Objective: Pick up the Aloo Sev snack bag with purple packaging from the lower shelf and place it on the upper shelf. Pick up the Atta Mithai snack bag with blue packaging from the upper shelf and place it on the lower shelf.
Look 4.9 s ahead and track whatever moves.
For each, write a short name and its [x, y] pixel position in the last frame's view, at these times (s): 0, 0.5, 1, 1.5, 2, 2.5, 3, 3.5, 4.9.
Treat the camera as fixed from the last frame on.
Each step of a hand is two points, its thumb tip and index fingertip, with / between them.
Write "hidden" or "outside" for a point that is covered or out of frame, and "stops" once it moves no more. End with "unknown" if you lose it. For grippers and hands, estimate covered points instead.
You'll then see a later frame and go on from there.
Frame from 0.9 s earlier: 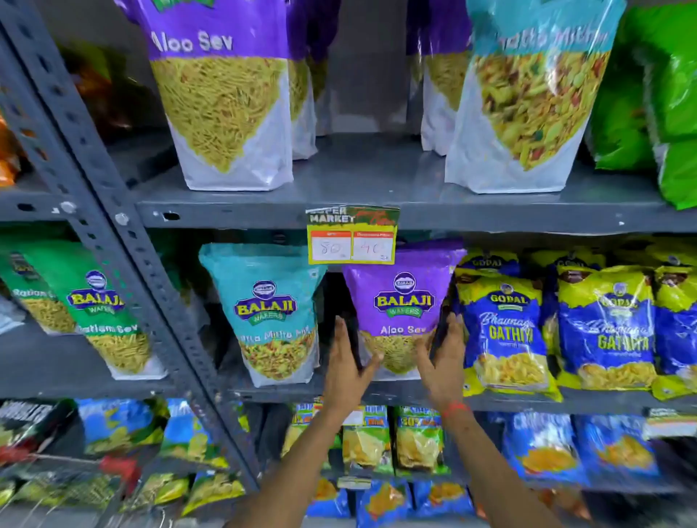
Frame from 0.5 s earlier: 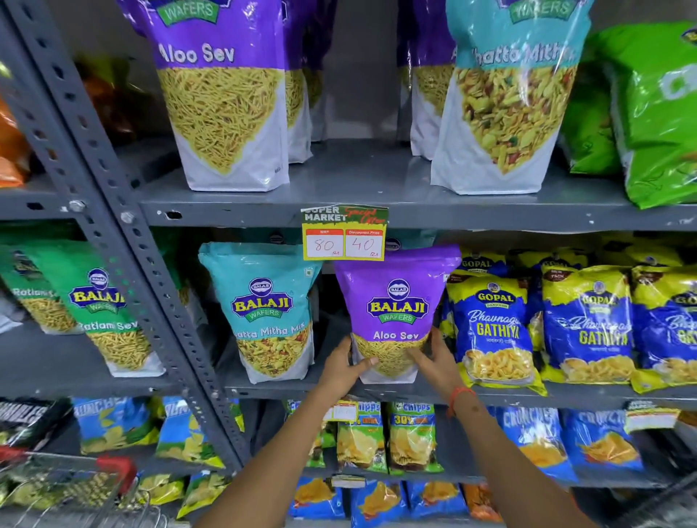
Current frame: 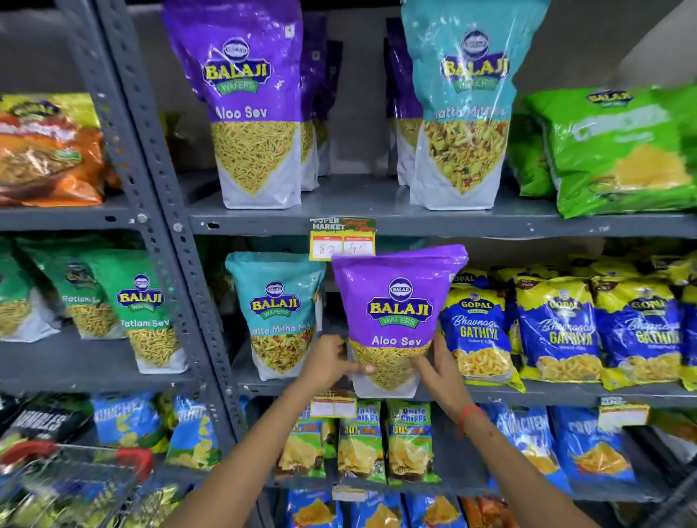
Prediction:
purple Aloo Sev snack bag: [395, 321] [392, 208] [374, 110] [356, 117] stops
teal Khatta Mitha snack bag: [466, 107] [466, 107] [466, 107] [466, 107] [466, 107] [467, 110] [508, 107] [490, 159] [389, 319]
left hand: [378, 368]/[352, 358] [361, 276]/[352, 255] [350, 158]/[329, 162] [338, 163]/[324, 153] [423, 151]/[403, 108] [459, 162]/[434, 150] [504, 161]/[478, 156] [471, 234]/[461, 203] [382, 360]/[365, 332]
right hand: [411, 353]/[415, 330] [428, 258]/[423, 229] [405, 141]/[406, 118] [383, 155]/[404, 124] [450, 142]/[460, 120] [481, 135]/[482, 154] [521, 142]/[545, 142] [510, 211]/[529, 199] [402, 354]/[419, 337]

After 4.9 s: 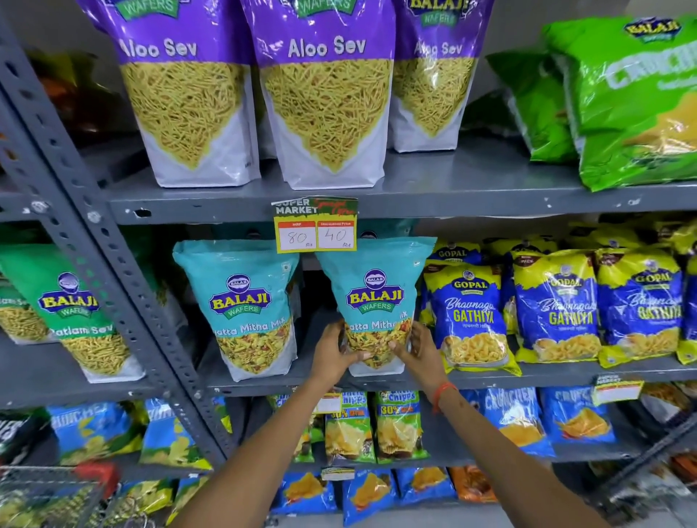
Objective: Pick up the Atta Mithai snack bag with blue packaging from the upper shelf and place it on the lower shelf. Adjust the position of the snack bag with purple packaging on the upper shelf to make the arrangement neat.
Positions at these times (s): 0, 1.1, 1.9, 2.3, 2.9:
purple Aloo Sev snack bag: [327, 65] [326, 52] [415, 56] [462, 53] [455, 52]
left hand: [369, 354]/[349, 322] [299, 92]/[253, 68] [399, 130]/[370, 115] [452, 130]/[413, 117] [448, 131]/[412, 114]
right hand: [390, 346]/[409, 325] [368, 75]/[398, 70] [430, 96]/[437, 89] [479, 98]/[474, 106] [487, 97]/[471, 100]

